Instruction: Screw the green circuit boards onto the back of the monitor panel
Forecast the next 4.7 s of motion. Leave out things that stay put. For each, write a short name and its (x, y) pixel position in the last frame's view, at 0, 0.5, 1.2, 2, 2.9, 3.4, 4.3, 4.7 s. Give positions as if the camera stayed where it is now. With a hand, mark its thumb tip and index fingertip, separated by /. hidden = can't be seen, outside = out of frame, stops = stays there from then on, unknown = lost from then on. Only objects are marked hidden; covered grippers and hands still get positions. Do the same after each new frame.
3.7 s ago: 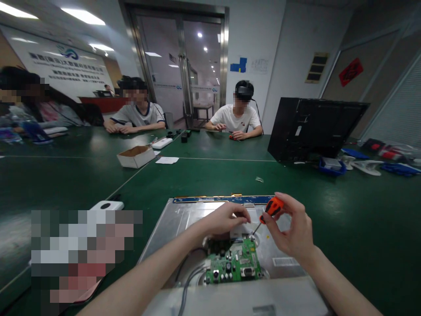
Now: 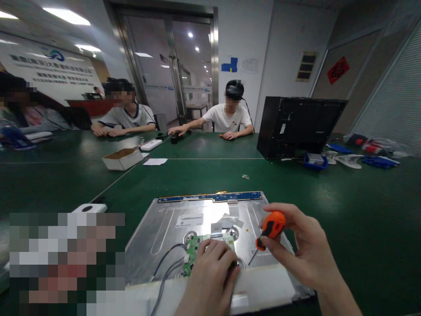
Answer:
orange and black screwdriver: (268, 233) (259, 232) (251, 233) (243, 234) (242, 235) (239, 237) (245, 236) (242, 234)
right hand: (263, 238)/(262, 214) (254, 237)/(251, 214) (249, 241)/(243, 218) (241, 242)/(234, 218) (238, 242)/(233, 223) (240, 245)/(229, 225) (238, 239)/(231, 218) (241, 243)/(230, 213)

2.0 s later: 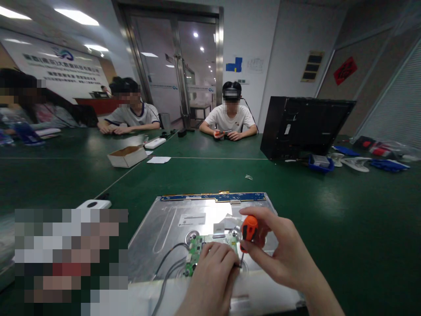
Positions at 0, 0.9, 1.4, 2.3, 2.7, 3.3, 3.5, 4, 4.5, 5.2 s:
right hand: (245, 243)/(238, 218) (242, 243)/(238, 224) (244, 246)/(234, 225) (242, 240)/(236, 218) (245, 244)/(234, 213) (245, 239)/(234, 212) (243, 239)/(233, 215) (246, 242)/(233, 210) (240, 242)/(234, 221) (239, 242)/(238, 225)

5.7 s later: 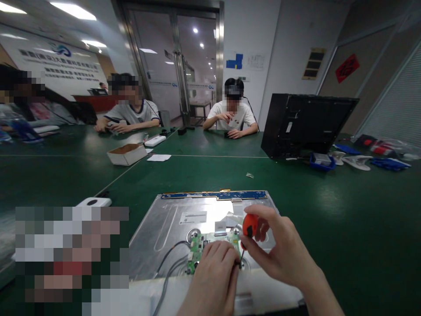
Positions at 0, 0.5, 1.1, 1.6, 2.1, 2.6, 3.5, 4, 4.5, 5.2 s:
right hand: (246, 236)/(243, 217) (250, 238)/(243, 215) (250, 238)/(240, 214) (244, 238)/(239, 222) (249, 238)/(237, 214) (246, 238)/(239, 219) (239, 243)/(235, 217) (242, 238)/(237, 220) stops

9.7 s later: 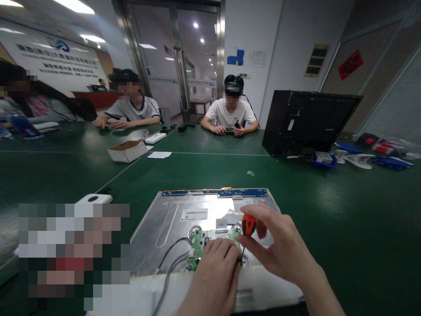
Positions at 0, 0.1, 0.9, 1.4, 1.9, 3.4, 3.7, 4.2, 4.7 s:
right hand: (243, 234)/(239, 218) (244, 237)/(239, 217) (246, 238)/(237, 214) (247, 236)/(237, 217) (249, 240)/(236, 211) (245, 236)/(238, 220) (250, 239)/(238, 215) (245, 236)/(237, 220) (250, 241)/(236, 215)

